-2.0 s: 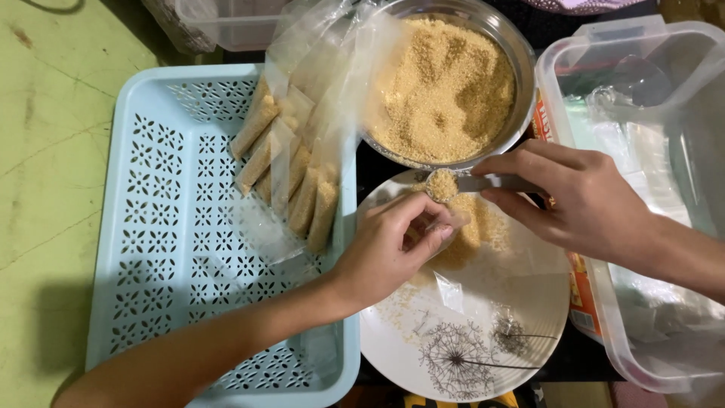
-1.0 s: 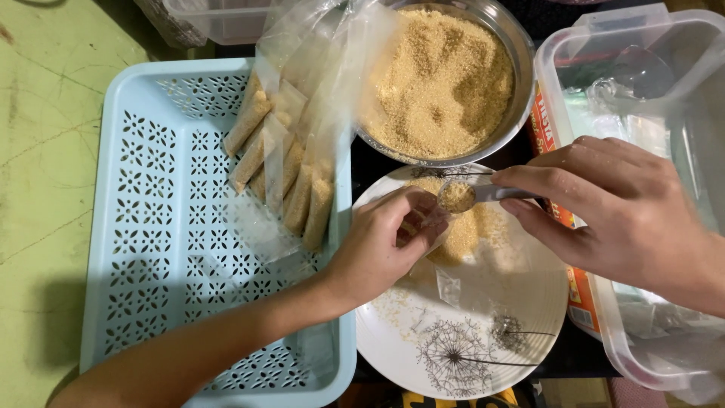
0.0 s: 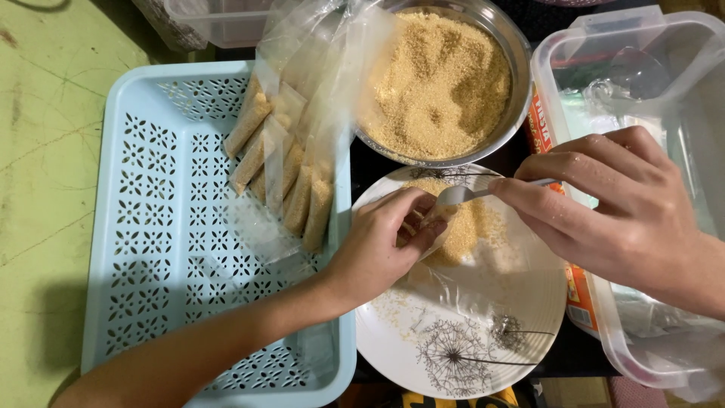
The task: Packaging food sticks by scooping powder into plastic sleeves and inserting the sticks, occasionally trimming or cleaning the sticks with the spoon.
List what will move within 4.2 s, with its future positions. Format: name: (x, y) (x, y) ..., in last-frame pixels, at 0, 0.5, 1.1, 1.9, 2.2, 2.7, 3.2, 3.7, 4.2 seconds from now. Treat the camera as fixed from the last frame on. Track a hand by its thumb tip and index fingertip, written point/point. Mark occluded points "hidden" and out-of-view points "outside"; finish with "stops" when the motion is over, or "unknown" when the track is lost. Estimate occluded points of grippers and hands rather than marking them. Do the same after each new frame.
small gray measuring spoon: (487, 190) (479, 213) (452, 238) (444, 131) (457, 130) (481, 184) (491, 182) (482, 190) (489, 164)
narrow clear plastic sleeve: (437, 240) (438, 246) (434, 245) (435, 229) stops
left hand: (448, 230)/(440, 212) (445, 238)/(442, 217) (421, 241)/(445, 234) (446, 238)/(447, 228) (445, 237)/(448, 222) (441, 239)/(439, 226) (445, 235)/(448, 216) (446, 233)/(431, 233) (444, 235)/(448, 221)
right hand: (498, 178)/(494, 180) (488, 220)/(483, 202) (464, 240)/(442, 228) (447, 143)/(438, 126) (460, 145)/(455, 120) (493, 197)/(479, 172) (503, 192)/(492, 162) (495, 189)/(487, 173) (507, 163)/(493, 159)

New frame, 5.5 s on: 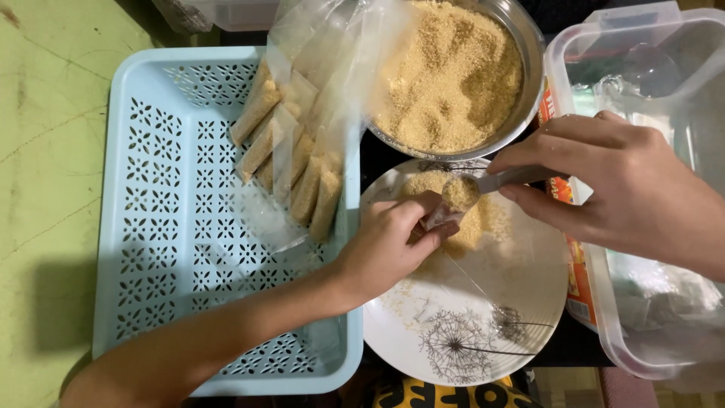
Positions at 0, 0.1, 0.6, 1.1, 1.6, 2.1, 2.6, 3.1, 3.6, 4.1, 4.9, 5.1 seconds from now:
small gray measuring spoon: (496, 181) (498, 181) (490, 186) (477, 135) (449, 119) (498, 177) (499, 191) (490, 172) (448, 114) (489, 148) (498, 190) (487, 149)
left hand: (452, 229)/(436, 230) (450, 230)/(436, 234) (451, 231)/(448, 224) (455, 234)/(457, 216) (453, 233)/(458, 220) (447, 235)/(437, 234) (454, 233)/(437, 231) (457, 232)/(444, 234) (454, 233)/(460, 216) (454, 232)/(453, 222) (455, 230)/(446, 222) (451, 235)/(459, 213)
right hand: (511, 186)/(494, 172) (510, 189)/(499, 168) (503, 181)/(496, 177) (485, 136)/(478, 120) (449, 118)/(443, 109) (518, 182)/(493, 162) (518, 193)/(505, 179) (509, 160)/(491, 174) (444, 114)/(438, 108) (497, 153)/(479, 140) (515, 187)/(498, 189) (503, 151)/(489, 140)

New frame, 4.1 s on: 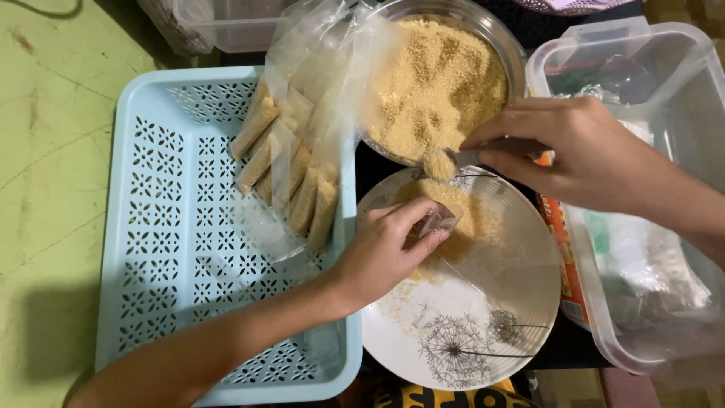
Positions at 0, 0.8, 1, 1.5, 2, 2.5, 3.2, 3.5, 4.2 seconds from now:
small gray measuring spoon: (476, 154) (486, 193) (475, 156) (432, 125) (486, 179) (486, 196) (445, 141) (429, 156) (432, 121)
right hand: (483, 158)/(466, 147) (501, 190)/(486, 192) (490, 157)/(476, 147) (432, 125)/(427, 122) (500, 183)/(479, 169) (502, 189)/(490, 183) (448, 141)/(442, 133) (440, 153)/(422, 150) (439, 117)/(417, 103)

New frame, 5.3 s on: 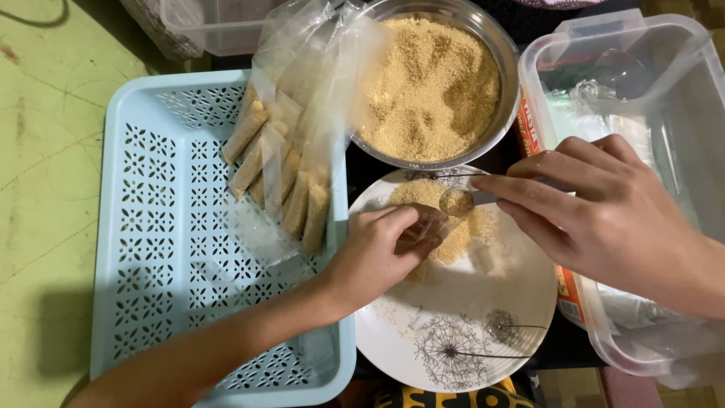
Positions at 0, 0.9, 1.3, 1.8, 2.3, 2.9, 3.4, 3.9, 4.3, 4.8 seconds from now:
small gray measuring spoon: (487, 196) (443, 127) (428, 128) (460, 149) (479, 193) (475, 198) (447, 122) (427, 125) (472, 156) (475, 191)
left hand: (437, 240)/(428, 236) (441, 254)/(442, 233) (435, 248)/(440, 228) (437, 243)/(441, 218) (431, 240)/(425, 235) (438, 243)/(434, 220) (437, 243)/(439, 226) (439, 243)/(433, 231) (438, 243)/(437, 220) (433, 240)/(426, 232)
right hand: (503, 202)/(475, 182) (461, 124)/(449, 118) (420, 135)/(412, 129) (476, 159)/(459, 141) (502, 205)/(483, 184) (496, 201)/(486, 193) (453, 121)/(444, 111) (423, 132)/(417, 123) (483, 168)/(461, 149) (492, 186)/(477, 185)

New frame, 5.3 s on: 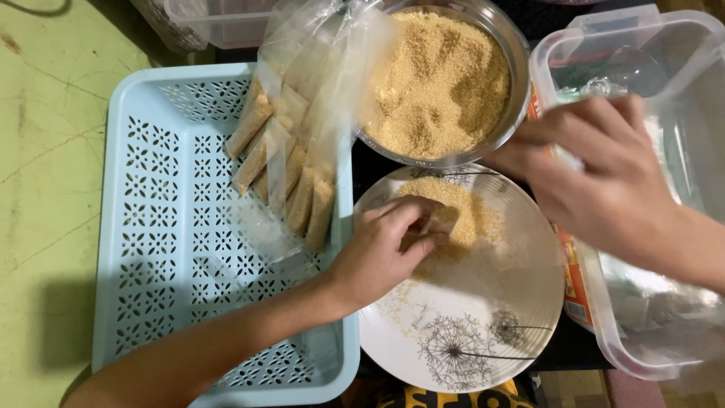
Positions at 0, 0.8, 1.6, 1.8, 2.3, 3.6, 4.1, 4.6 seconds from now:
small gray measuring spoon: (485, 158) (477, 116) stops
narrow clear plastic sleeve: (437, 224) (435, 220) (443, 191) (457, 159) (455, 127) (273, 113) stops
left hand: (436, 240)/(442, 218) (433, 221)/(439, 178) (454, 251)/(456, 200) (449, 235)/(459, 209) (447, 239)/(455, 201) (446, 268)/(428, 268) (416, 230)/(439, 220) (416, 227)/(429, 220)
right hand: (505, 147)/(491, 145) (445, 184)/(446, 169) (469, 155)/(474, 154) (516, 107)/(509, 71) (447, 144)/(443, 145) (420, 189)/(446, 163) (521, 187)/(507, 178) (524, 254)/(526, 229)

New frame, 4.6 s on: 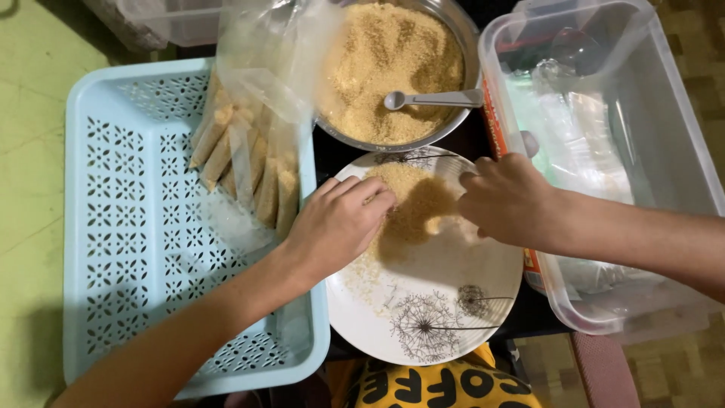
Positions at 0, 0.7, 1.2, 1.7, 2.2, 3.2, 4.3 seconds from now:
white plate with dandelion print: (419, 256) (419, 256) (419, 256) (416, 268) (442, 290) (482, 246) (428, 270)
left hand: (379, 210)/(390, 202) (371, 212)/(390, 199) (383, 213)/(396, 192) (354, 192)/(366, 168) (354, 188)/(364, 168) (360, 177)/(365, 135) (316, 172)/(338, 156)
right hand: (483, 230)/(484, 207) (568, 181)/(525, 209) (457, 188)/(466, 189) (448, 177)/(443, 170) (437, 181)/(426, 167) (499, 121)/(467, 108) (471, 144)/(444, 131)

